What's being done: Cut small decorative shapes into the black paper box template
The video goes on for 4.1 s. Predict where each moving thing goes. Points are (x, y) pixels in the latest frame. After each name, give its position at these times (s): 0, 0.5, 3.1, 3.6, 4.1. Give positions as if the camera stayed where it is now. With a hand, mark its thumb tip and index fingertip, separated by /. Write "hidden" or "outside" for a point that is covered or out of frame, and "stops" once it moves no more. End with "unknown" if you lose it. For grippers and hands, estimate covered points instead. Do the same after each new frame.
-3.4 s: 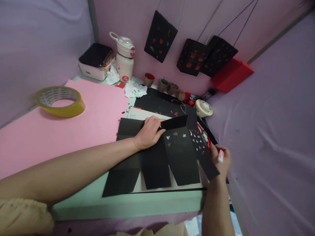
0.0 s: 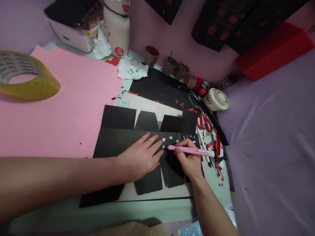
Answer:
pink pen-style craft knife: (190, 150) (190, 150) (211, 156) (210, 157) (210, 159)
right hand: (176, 147)/(177, 149) (176, 147)/(177, 148) (203, 142)/(203, 143) (202, 143)/(202, 143) (204, 144)/(200, 138)

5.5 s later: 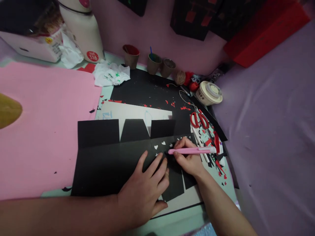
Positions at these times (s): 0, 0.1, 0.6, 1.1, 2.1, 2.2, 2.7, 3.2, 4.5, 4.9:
right hand: (174, 152)/(179, 153) (174, 152)/(178, 152) (173, 152)/(177, 152) (173, 150)/(178, 152) (173, 151)/(177, 152) (173, 151)/(177, 151) (173, 149)/(178, 151) (173, 149)/(178, 150) (174, 148)/(176, 154) (172, 151)/(172, 151)

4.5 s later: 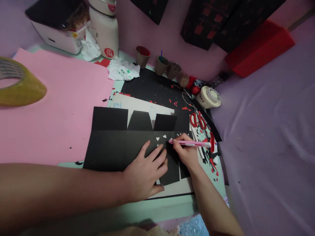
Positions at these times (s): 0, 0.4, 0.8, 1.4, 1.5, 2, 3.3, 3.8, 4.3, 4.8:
pink pen-style craft knife: (190, 143) (189, 147) (190, 147) (188, 155) (188, 154) (189, 153) (187, 156) stops
right hand: (174, 140)/(175, 145) (172, 143)/(172, 143) (174, 143)/(172, 143) (172, 146)/(171, 144) (172, 146)/(171, 144) (172, 145)/(171, 145) (172, 145)/(172, 148) (172, 146)/(172, 150) stops

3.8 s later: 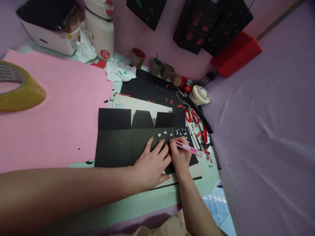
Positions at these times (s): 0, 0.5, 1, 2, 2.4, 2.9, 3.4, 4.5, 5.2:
pink pen-style craft knife: (188, 148) (188, 149) (188, 148) (188, 150) (188, 150) (188, 150) (189, 149) (186, 135) (186, 134)

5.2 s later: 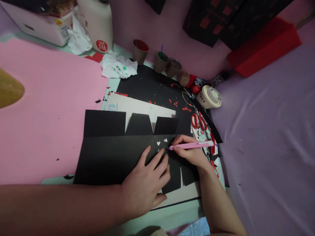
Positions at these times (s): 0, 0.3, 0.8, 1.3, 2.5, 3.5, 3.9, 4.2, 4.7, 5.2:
pink pen-style craft knife: (191, 146) (191, 145) (192, 146) (191, 145) (193, 148) (194, 152) (193, 159) (193, 161) (194, 160) (193, 163)

